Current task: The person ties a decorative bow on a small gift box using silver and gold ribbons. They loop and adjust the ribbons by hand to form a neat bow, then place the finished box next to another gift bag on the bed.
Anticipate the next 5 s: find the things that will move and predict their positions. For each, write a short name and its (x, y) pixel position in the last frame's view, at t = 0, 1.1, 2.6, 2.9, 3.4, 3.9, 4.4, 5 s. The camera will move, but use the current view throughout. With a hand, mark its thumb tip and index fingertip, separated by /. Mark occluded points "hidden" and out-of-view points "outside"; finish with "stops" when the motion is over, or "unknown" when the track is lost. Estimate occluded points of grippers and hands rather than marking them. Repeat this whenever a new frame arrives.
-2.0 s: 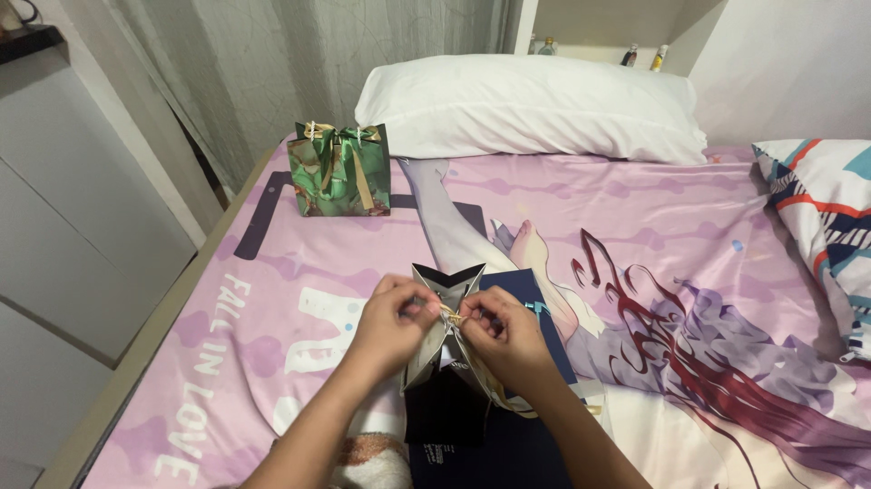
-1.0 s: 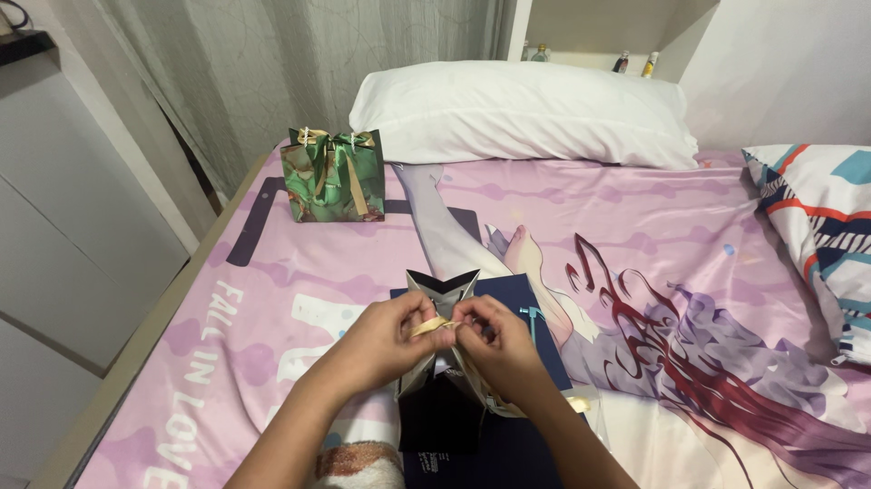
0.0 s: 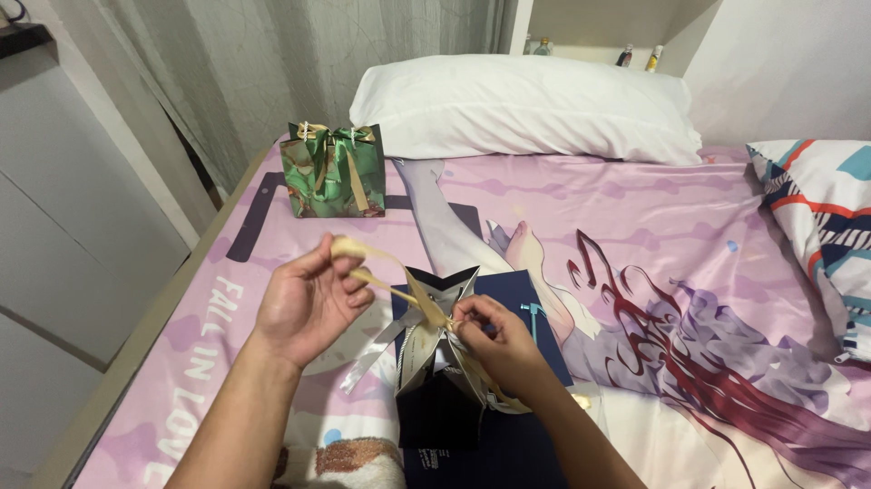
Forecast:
left hand: (329, 240)/(358, 257) (437, 325)/(430, 326) (433, 315)/(431, 315) (436, 314)/(428, 305) (435, 313)/(444, 327) (459, 328)/(425, 335) (380, 263)/(381, 262) (342, 270)/(329, 254)
right hand: (458, 325)/(456, 327) (452, 330)/(451, 323) (454, 329)/(455, 324) (453, 328)/(455, 314) (457, 315)/(449, 323) (463, 310)/(460, 330) (576, 261)/(556, 295) (492, 303)/(490, 298)

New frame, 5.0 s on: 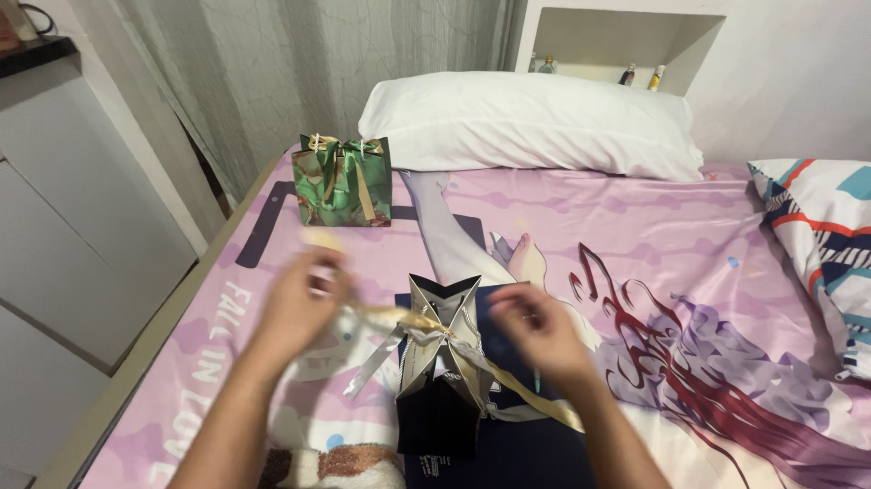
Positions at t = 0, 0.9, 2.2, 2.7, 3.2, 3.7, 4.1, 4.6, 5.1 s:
gold and silver ribbons: (435, 330) (445, 328) (466, 299) (444, 298) (452, 306) (443, 317) (440, 317) (440, 320) (446, 333)
left hand: (350, 278)/(337, 262) (406, 307)/(403, 314) (467, 301)/(460, 290) (446, 307)/(427, 262) (419, 325)/(447, 312) (439, 329)/(438, 306) (435, 323)/(433, 316) (422, 298)/(428, 311) (394, 300)/(405, 312)
right hand: (495, 313)/(493, 307) (504, 301)/(496, 322) (477, 302)/(468, 290) (457, 304)/(444, 296) (465, 301)/(455, 292) (449, 320)/(445, 312) (467, 326)/(453, 309) (463, 327)/(459, 312) (504, 360)/(502, 353)

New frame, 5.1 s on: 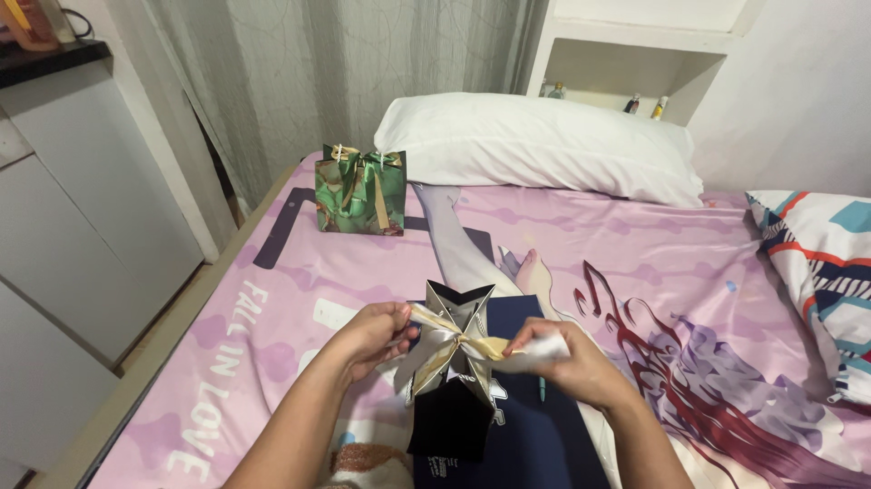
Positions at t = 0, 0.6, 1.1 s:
left hand: (409, 308)/(419, 320) (432, 291)/(412, 277) (444, 299)/(432, 288)
right hand: (515, 369)/(513, 362) (507, 342)/(497, 330) (489, 401)/(482, 368)

